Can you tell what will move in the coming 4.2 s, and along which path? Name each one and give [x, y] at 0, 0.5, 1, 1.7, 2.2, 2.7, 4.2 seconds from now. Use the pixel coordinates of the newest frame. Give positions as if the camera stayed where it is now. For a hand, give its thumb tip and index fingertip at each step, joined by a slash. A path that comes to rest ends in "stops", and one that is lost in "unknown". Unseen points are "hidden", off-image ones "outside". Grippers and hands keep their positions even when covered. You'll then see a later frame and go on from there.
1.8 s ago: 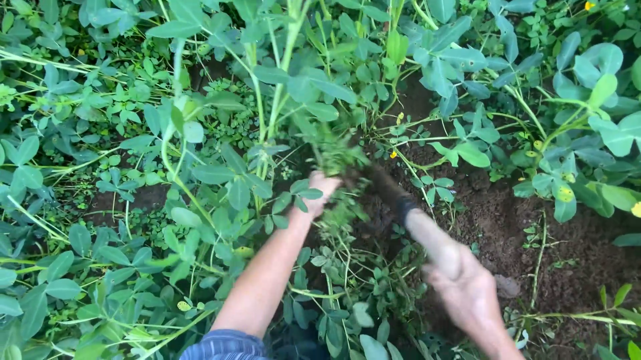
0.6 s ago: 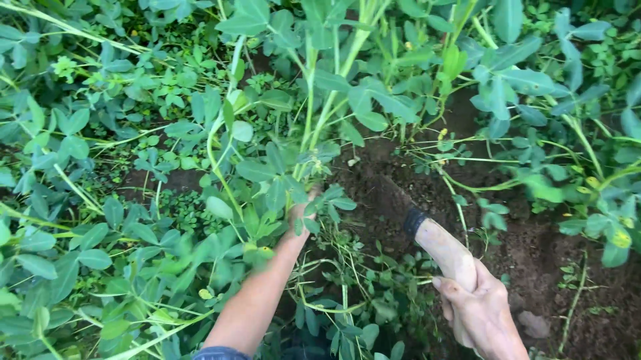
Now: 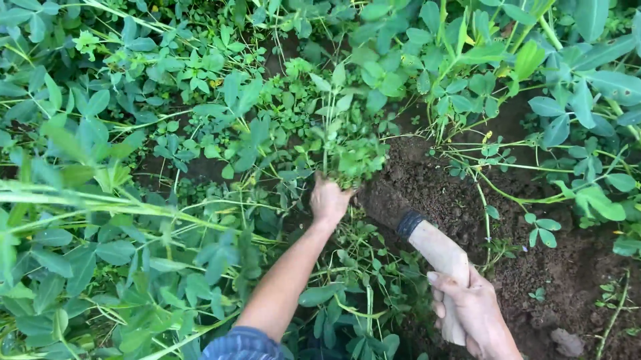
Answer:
weeding knife with pale wooden handle: [424, 237] [404, 223] [412, 244] [352, 224] [340, 166] [416, 192] [356, 233]
large bunch of leafy weeds with roots: [347, 155] [348, 153] [305, 176] [252, 178] [246, 182] [275, 150] [229, 139]
left hand: [353, 187]/[335, 184] [346, 180]/[339, 178] [306, 215]/[309, 214] [282, 204]/[280, 206] [272, 212]/[273, 214] [304, 181]/[298, 187] [240, 175]/[248, 175]
right hand: [430, 273]/[436, 269] [408, 259]/[413, 250] [429, 290]/[435, 267] [382, 266]/[380, 224] [371, 200]/[366, 160] [434, 231]/[442, 220] [372, 275]/[375, 248]

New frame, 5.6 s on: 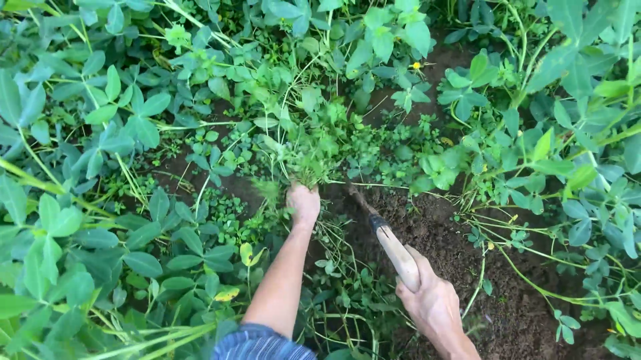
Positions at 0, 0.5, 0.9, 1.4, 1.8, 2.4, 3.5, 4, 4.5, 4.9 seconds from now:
weeding knife with pale wooden handle: [389, 240] [370, 233] [410, 157] [461, 119] [476, 129] [508, 156] [440, 231] [467, 226] [440, 217] [427, 215]
large bunch of leafy weeds with roots: [306, 152] [305, 157] [312, 160] [309, 156] [295, 158] [365, 161] [357, 155] [288, 165] [369, 148] [358, 146]
left hand: [313, 184]/[301, 180] [313, 191]/[301, 194] [312, 196]/[304, 200] [311, 195]/[303, 196] [305, 197]/[294, 199] [382, 197]/[372, 193] [381, 186]/[379, 185] [310, 190]/[308, 189] [381, 187]/[378, 174] [362, 188]/[353, 177]
right hand: [396, 282]/[412, 248] [395, 275]/[393, 231] [427, 199]/[434, 156] [465, 145]/[475, 137] [481, 165]/[490, 149] [524, 192]/[530, 177] [469, 277]/[469, 232] [487, 252]/[488, 252] [452, 235]/[456, 242] [441, 243]/[442, 243]

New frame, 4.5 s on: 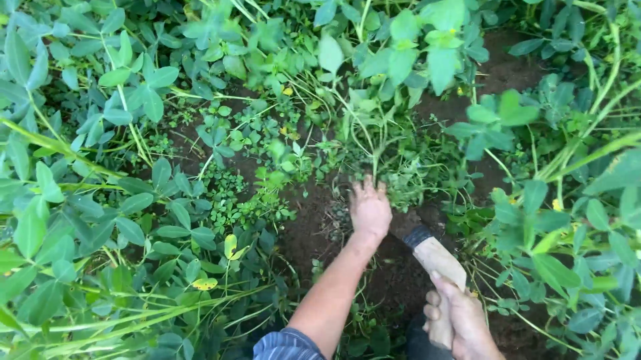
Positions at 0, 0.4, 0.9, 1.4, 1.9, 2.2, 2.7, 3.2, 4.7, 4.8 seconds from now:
weeding knife with pale wooden handle: [430, 252] [420, 244] [424, 239] [383, 201] [374, 209] [383, 237] [406, 228] [407, 190] [469, 254] [463, 259]
large bunch of leafy weeds with roots: [381, 155] [372, 147] [298, 139] [349, 129] [327, 135] [318, 140] [315, 129] [377, 107] [406, 119] [416, 120]
left hand: [381, 200]/[382, 185] [364, 193]/[358, 179] [313, 178]/[313, 173] [360, 167]/[340, 155] [329, 168]/[324, 159] [321, 175]/[323, 167] [319, 155]/[308, 142] [392, 156]/[366, 119] [400, 172]/[393, 163] [412, 177]/[404, 158]
right hand: [435, 277]/[437, 283] [423, 278]/[427, 276] [430, 275]/[434, 272] [383, 223]/[392, 226] [379, 239]/[388, 223] [392, 279]/[399, 231] [401, 264]/[413, 233] [401, 210]/[409, 209] [473, 287]/[473, 287] [470, 291]/[464, 299]

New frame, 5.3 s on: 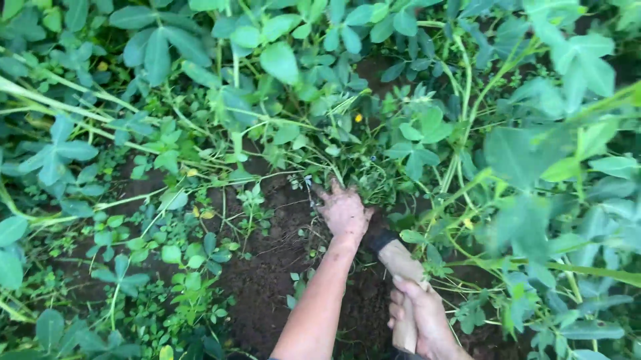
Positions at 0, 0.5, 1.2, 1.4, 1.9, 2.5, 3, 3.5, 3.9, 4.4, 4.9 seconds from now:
weeding knife with pale wooden handle: [394, 256] [380, 273] [384, 244] [361, 218] [359, 193] [379, 221] [363, 226] [405, 236] [386, 242] [366, 263] [412, 238]
large bunch of leafy weeds with roots: [351, 160] [310, 159] [299, 153] [318, 133] [313, 128] [238, 152] [303, 209] [222, 248] [258, 233] [255, 211] [303, 221]
left hand: [374, 212]/[355, 187] [327, 211]/[328, 205] [312, 194]/[304, 184] [349, 178]/[331, 155] [328, 169]/[311, 170] [266, 196]/[263, 203] [324, 263]/[315, 262] [246, 305]/[255, 253] [291, 266]/[274, 277] [288, 264]/[267, 248] [322, 281]/[331, 252]
right hand: [401, 280]/[403, 282] [382, 315]/[393, 276] [390, 273]/[394, 275] [359, 238]/[360, 237] [360, 210]/[366, 208] [389, 260]/[395, 258] [374, 272]/[380, 251] [418, 292]/[418, 254] [398, 291]/[400, 253] [392, 315]/[388, 274] [430, 288]/[426, 259]

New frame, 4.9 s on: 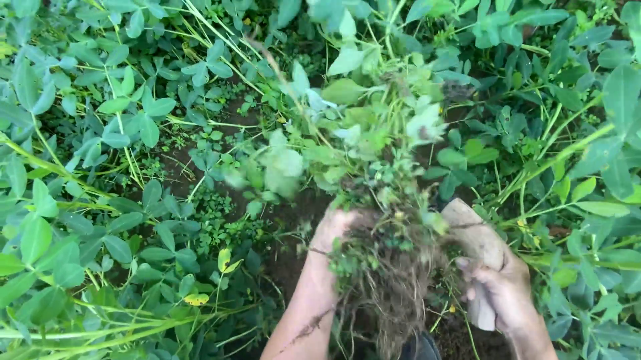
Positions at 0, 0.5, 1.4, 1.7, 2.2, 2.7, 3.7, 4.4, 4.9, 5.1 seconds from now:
weeding knife with pale wooden handle: [461, 218] [464, 216] [440, 169] [406, 249] [464, 268] [410, 219] [543, 235] [548, 238] stops
large bunch of leafy weeds with roots: [371, 170] [374, 163] [343, 182] [319, 160] [366, 158] [363, 175] stops
small tuft of weeds: hidden hidden hidden hidden hidden hidden hidden [463, 225] [462, 204] [423, 173]
left hand: [371, 224]/[384, 207] [362, 226]/[372, 223] [314, 240]/[329, 208] [305, 184]/[307, 175] [352, 206]/[326, 181] [377, 229]/[345, 199] [426, 235]/[441, 229] [439, 224]/[466, 219] [449, 191]/[461, 190] [430, 185]/[437, 182]
right hand: [465, 264]/[469, 243] [470, 262]/[476, 236] [440, 209]/[463, 169] [426, 294]/[423, 257] [481, 326]/[494, 277] [419, 263]/[438, 222] [528, 271]/[548, 257] [538, 275]/[553, 258] stops

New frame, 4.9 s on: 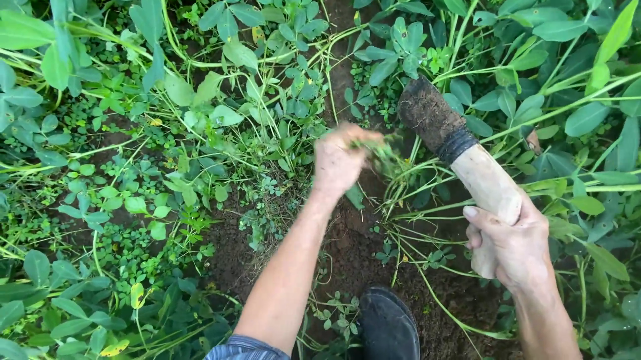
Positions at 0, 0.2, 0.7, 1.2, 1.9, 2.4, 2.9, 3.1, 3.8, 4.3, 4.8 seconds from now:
weeding knife with pale wooden handle: [470, 162] [470, 162] [401, 183] [262, 264] [241, 267] [217, 258] [208, 233] [218, 188] [275, 145] [242, 213] [242, 213]
small tuft of weeds: [379, 154] [324, 135] hidden hidden hidden hidden hidden hidden hidden hidden hidden
thin weed sprigs: hidden hidden hidden [179, 265] [195, 255] [193, 228] [172, 227] [165, 203] [195, 215] [139, 230] [202, 204]
left hand: [362, 143]/[372, 139] [337, 146]/[343, 139] [357, 236]/[362, 224] [204, 275]/[202, 268] [200, 280]/[199, 273] [198, 264]/[194, 250] [162, 250]/[153, 241] [167, 233]/[162, 226] [220, 252]/[214, 228] [143, 248]/[137, 240] [206, 212]/[205, 212]
right hand: [467, 210]/[481, 183] [467, 208]/[481, 182] [415, 241]/[424, 206] [281, 292]/[284, 262] [269, 287]/[259, 249] [244, 283]/[228, 240] [240, 260]/[228, 224] [245, 219]/[246, 192] [299, 173]/[302, 145] [262, 242]/[261, 206] [261, 239]/[263, 207]

